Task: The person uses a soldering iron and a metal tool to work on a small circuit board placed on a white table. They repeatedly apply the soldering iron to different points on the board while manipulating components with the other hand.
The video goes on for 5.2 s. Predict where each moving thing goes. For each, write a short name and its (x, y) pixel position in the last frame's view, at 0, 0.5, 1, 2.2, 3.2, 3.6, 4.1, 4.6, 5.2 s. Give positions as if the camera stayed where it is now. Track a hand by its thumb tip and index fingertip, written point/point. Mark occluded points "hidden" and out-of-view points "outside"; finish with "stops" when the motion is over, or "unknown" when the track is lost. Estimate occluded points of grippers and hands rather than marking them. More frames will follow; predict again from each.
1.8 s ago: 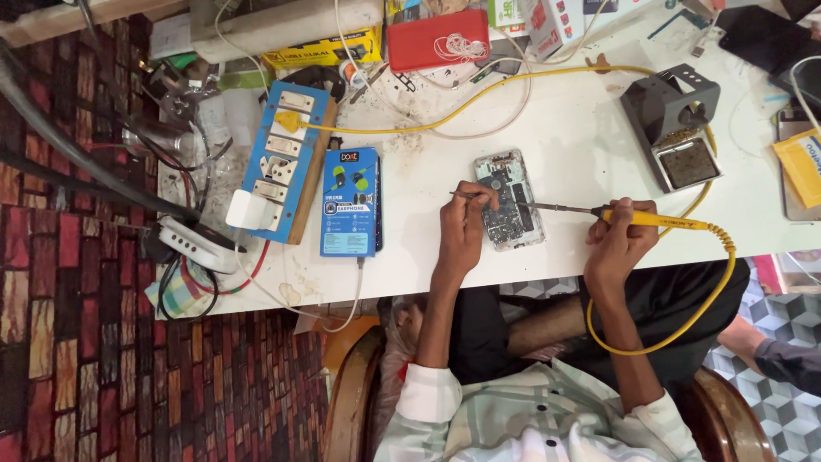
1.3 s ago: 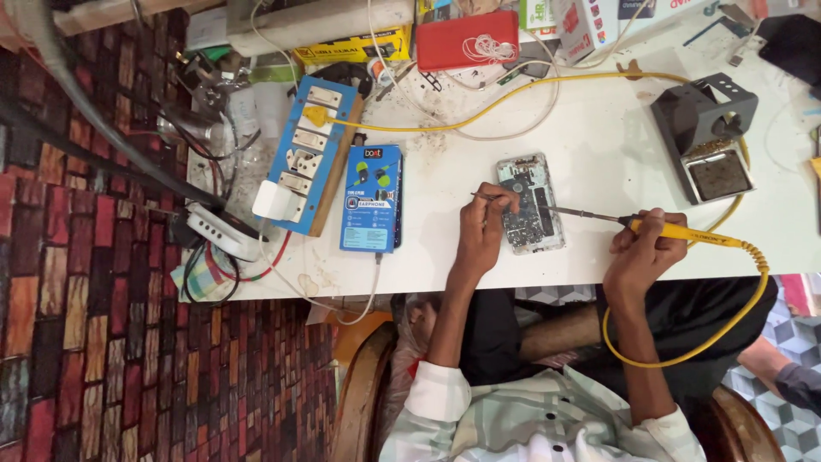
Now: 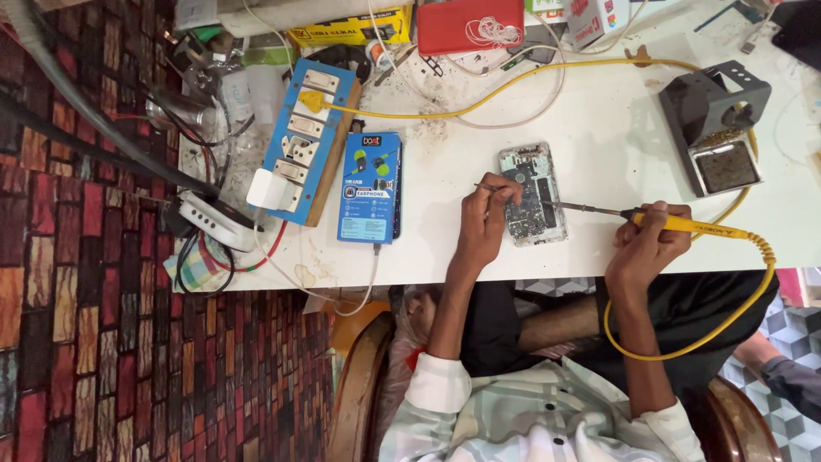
yellow soldering iron: (653, 221) (655, 225) (654, 223) (652, 223) (653, 226) (658, 231) (659, 225) (667, 222) (670, 226)
metal tweezers: (493, 189) (492, 189) (493, 190) (491, 189) (490, 189) (490, 187) (494, 186) (450, 375) (513, 177)
left hand: (507, 185)/(515, 193) (506, 185)/(515, 194) (508, 186)/(515, 196) (506, 186)/(514, 195) (504, 185)/(512, 195) (504, 183)/(512, 194) (504, 190)/(514, 195) (390, 330)/(411, 360) (538, 253)/(499, 155)
right hand: (663, 200)/(653, 215) (666, 204)/(656, 219) (666, 201)/(655, 217) (660, 203)/(653, 220) (660, 206)/(654, 221) (665, 209)/(658, 226) (669, 204)/(660, 219) (679, 202)/(667, 222) (680, 203)/(669, 224)

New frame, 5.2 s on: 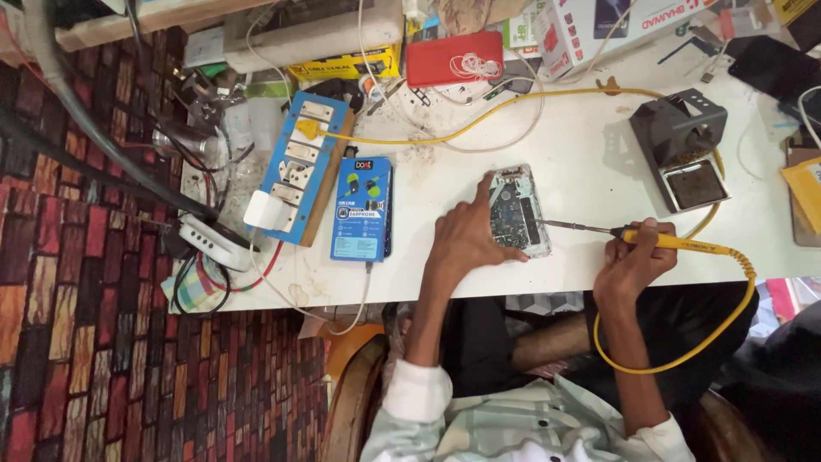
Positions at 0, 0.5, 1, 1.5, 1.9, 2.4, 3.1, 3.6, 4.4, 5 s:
metal tweezers: (495, 195) (495, 190) (468, 184) (493, 185) (482, 188) (483, 195) (472, 201) (482, 202) (484, 185) (479, 185)
left hand: (521, 265)/(482, 175) (522, 254)/(492, 177) (485, 181)/(485, 164) (492, 177)/(500, 166) (487, 184)/(495, 174) (492, 199)/(500, 191) (487, 199)/(492, 201) (490, 205)/(495, 210) (492, 189)/(496, 196) (490, 185)/(495, 194)
right hand: (650, 216)/(641, 236) (648, 216)/(640, 235) (645, 213)/(636, 231) (640, 210)/(633, 228) (638, 209)/(632, 225) (640, 214)/(632, 231) (642, 214)/(633, 227) (651, 221)/(639, 231) (659, 210)/(643, 219) (650, 205)/(634, 213)

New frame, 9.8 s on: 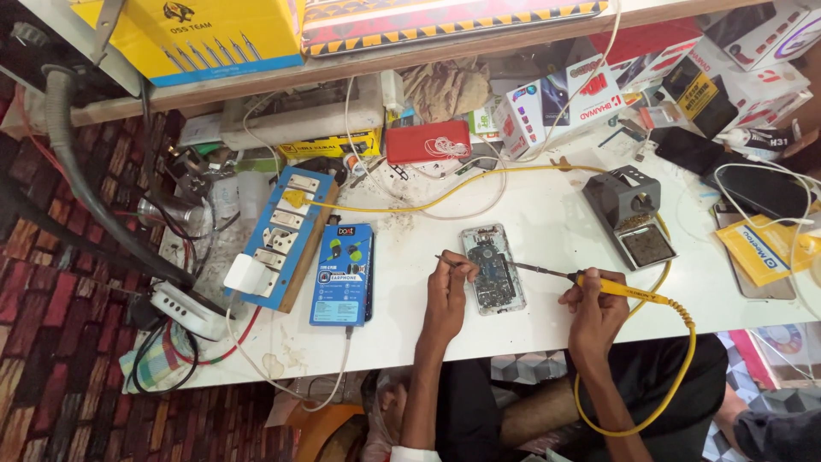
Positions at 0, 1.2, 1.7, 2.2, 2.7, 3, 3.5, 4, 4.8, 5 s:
yellow soldering iron: (591, 282) (598, 288) (597, 290) (597, 286) (604, 288) (600, 292) (604, 299) (602, 294) (601, 297) (603, 287)
right hand: (592, 270)/(584, 278) (598, 276)/(589, 285) (597, 277)/(586, 286) (598, 273)/(588, 282) (608, 275)/(598, 284) (604, 279)/(595, 286) (607, 286)/(599, 293) (605, 280)/(596, 288) (605, 282)/(596, 289) (606, 277)/(593, 280)

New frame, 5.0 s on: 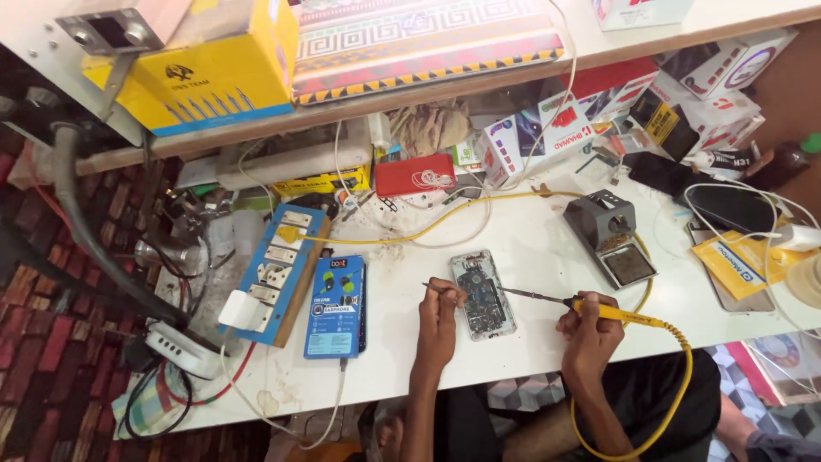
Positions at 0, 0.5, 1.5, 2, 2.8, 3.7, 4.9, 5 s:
right hand: (592, 296)/(580, 300) (596, 296)/(588, 310) (586, 298)/(576, 315) (590, 303)/(583, 318) (585, 301)/(579, 316) (586, 301)/(576, 315) stops

